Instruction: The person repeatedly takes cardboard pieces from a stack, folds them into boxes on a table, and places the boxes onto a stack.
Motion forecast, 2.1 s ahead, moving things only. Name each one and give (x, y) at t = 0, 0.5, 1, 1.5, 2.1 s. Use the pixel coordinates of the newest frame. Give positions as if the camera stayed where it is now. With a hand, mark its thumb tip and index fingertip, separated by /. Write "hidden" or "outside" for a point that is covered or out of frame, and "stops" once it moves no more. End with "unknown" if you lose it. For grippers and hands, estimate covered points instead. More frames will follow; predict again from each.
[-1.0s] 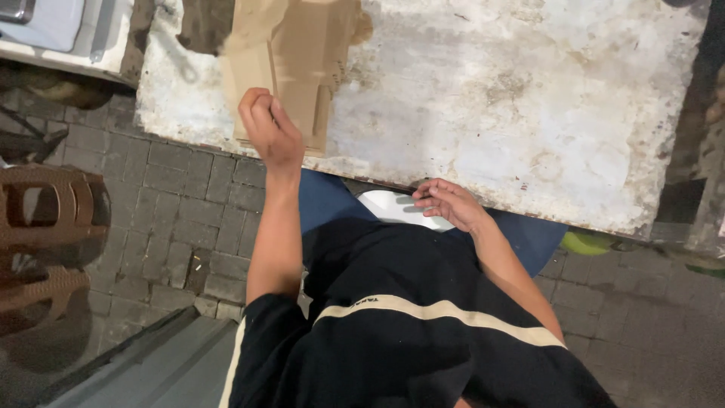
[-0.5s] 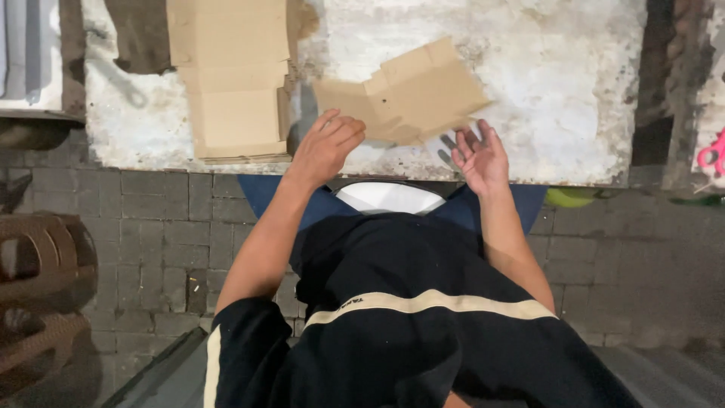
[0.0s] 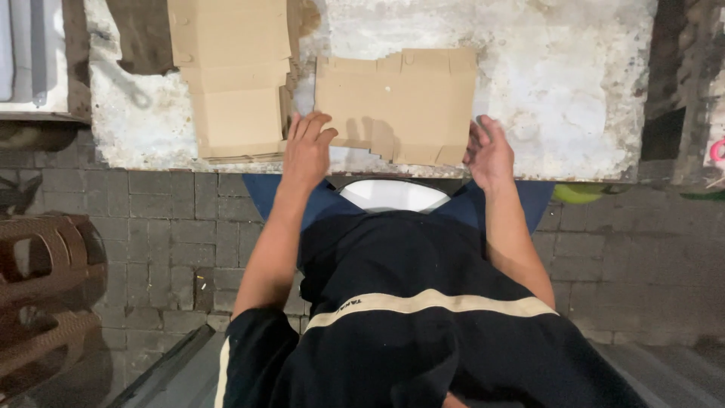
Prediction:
flat brown cardboard box blank: (398, 103) (383, 93) (382, 102) (397, 105) (391, 104)
left hand: (332, 136)/(335, 138) (376, 145)/(368, 140) (370, 150)/(357, 136) (346, 134)/(349, 114) (421, 198)/(418, 179)
right hand: (498, 122)/(483, 118) (426, 161)/(428, 158) (479, 133)/(483, 129) (461, 141)/(486, 118) (424, 158)/(424, 154)

